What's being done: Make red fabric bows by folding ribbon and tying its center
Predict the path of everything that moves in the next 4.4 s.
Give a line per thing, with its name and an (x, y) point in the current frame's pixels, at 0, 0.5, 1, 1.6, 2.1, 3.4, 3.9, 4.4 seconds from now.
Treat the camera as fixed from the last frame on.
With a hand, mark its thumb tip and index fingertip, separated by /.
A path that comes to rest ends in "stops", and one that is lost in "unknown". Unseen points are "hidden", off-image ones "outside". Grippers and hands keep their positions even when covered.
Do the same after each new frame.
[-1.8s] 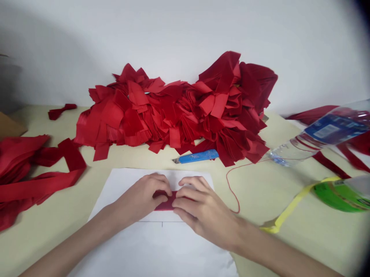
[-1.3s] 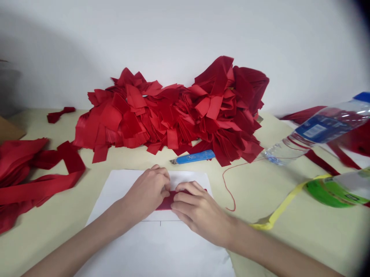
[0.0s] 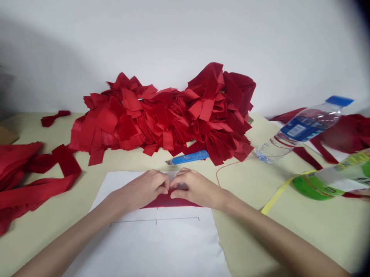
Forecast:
right hand: (173, 192)/(172, 194) (175, 192)/(174, 197) (172, 194)/(171, 193) (171, 202)/(174, 208) (176, 188)/(174, 190) (174, 201)/(174, 202) (174, 203)/(174, 205) (174, 206)/(176, 208)

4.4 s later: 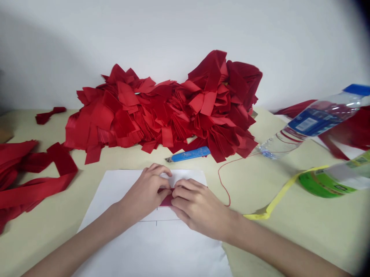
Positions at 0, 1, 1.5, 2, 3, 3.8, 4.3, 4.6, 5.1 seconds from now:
left hand: (166, 185)/(169, 198) (167, 186)/(169, 198) (164, 184)/(166, 195) (161, 214)/(168, 206) (157, 194)/(157, 202) (159, 191)/(159, 203) (156, 203)/(161, 207) (164, 197)/(164, 204) (161, 193)/(157, 205)
right hand: (175, 205)/(177, 207) (178, 191)/(176, 194) (184, 193)/(188, 193) (179, 207)/(179, 197) (173, 192)/(172, 196) (174, 192)/(176, 197) (175, 202)/(177, 203) (170, 196)/(177, 198) (172, 196)/(172, 199)

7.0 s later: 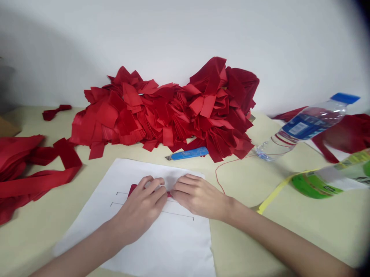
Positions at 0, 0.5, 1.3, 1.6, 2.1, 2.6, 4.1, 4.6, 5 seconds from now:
dark red ribbon bow piece: (169, 194) (168, 190) (158, 181) (154, 183) (153, 184) (157, 188) (162, 190) (158, 191) (148, 194)
thin red thread: (217, 169) (217, 169) (217, 169) (217, 169) (222, 164) (221, 165) (218, 164) (220, 158) (223, 156)
left hand: (159, 196)/(164, 201) (165, 188)/(165, 195) (159, 182)/(158, 188) (154, 176)/(156, 182) (152, 180)/(153, 188) (158, 180)/(160, 191) (163, 188)/(165, 193) (159, 186)/(162, 188) (147, 189)/(148, 194)
right hand: (176, 195)/(179, 198) (170, 190)/(176, 189) (217, 169)/(207, 175) (222, 197)/(221, 203) (216, 192)/(213, 195) (169, 185)/(169, 182) (165, 184)/(165, 188) (172, 179)/(165, 183) (175, 169)/(172, 172)

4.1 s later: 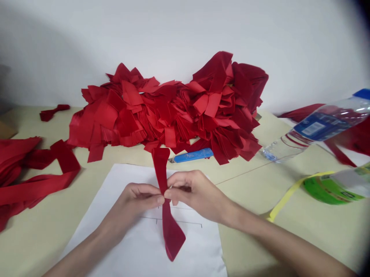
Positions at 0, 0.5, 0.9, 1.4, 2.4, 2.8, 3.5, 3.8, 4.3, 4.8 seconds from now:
dark red ribbon bow piece: (165, 199) (161, 201) (150, 204) (165, 205) (166, 202) (165, 200) (166, 199) stops
thin red thread: (234, 177) (245, 175) (246, 171) (237, 178) (230, 176) (228, 174) (224, 176) (225, 177) (225, 176) (227, 174)
left hand: (166, 197)/(168, 202) (162, 194)/(165, 197) (149, 199)/(149, 205) (165, 196)/(168, 199) (168, 197)/(167, 206) (167, 197)/(165, 206) (168, 192)/(168, 200) (167, 193)/(169, 196) (166, 192)/(168, 192) (166, 197)/(166, 196)
right hand: (168, 193)/(168, 196) (176, 188)/(168, 193) (180, 176)/(177, 180) (167, 197)/(167, 206) (169, 195)/(173, 194) (171, 193)/(167, 200) (169, 191)/(174, 190) (168, 189)/(171, 191) (166, 187)/(169, 192) (167, 191)/(172, 196)

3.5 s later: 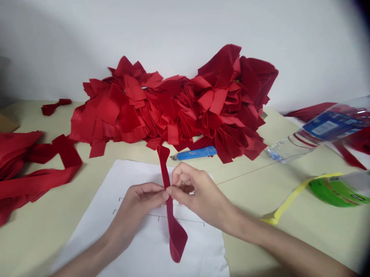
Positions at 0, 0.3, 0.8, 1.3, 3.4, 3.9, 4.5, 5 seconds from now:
dark red ribbon bow piece: (169, 197) (169, 195) (168, 192) (169, 194) (180, 255) (169, 214) (187, 232) (170, 215)
thin red thread: (237, 176) (237, 177) (238, 176) (239, 175) (248, 186) (255, 172) (256, 177) (263, 173)
left hand: (171, 190)/(171, 198) (170, 191)/(172, 194) (169, 190)/(171, 190) (169, 195)/(169, 194) (176, 254)/(167, 246) (169, 211)/(171, 216) (179, 274)/(186, 260) (173, 214)/(170, 224)
right hand: (172, 189)/(177, 188) (171, 187)/(174, 189) (169, 185)/(172, 190) (170, 189)/(175, 194) (190, 235)/(191, 250) (183, 203)/(185, 210) (189, 240)/(185, 231) (198, 218)/(194, 220)

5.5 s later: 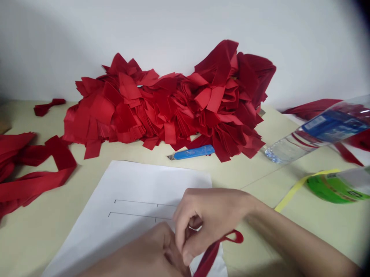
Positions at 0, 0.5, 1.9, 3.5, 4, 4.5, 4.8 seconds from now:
dark red ribbon bow piece: (208, 259) (172, 214) (188, 260) (192, 242) (180, 237) (171, 214) (170, 210)
thin red thread: (257, 179) (254, 177) (251, 185) (256, 179) (257, 191) (252, 177) (252, 177)
left hand: outside (173, 212)/(166, 219) (175, 256)/(170, 249) outside (178, 230)/(174, 235) (174, 211)/(173, 216) (172, 205)/(172, 210)
right hand: (185, 266)/(184, 264) (188, 208)/(188, 224) (188, 238)/(187, 254) (183, 254)/(179, 250) (191, 235)/(193, 242) (176, 206)/(179, 211) (172, 205)/(171, 204)

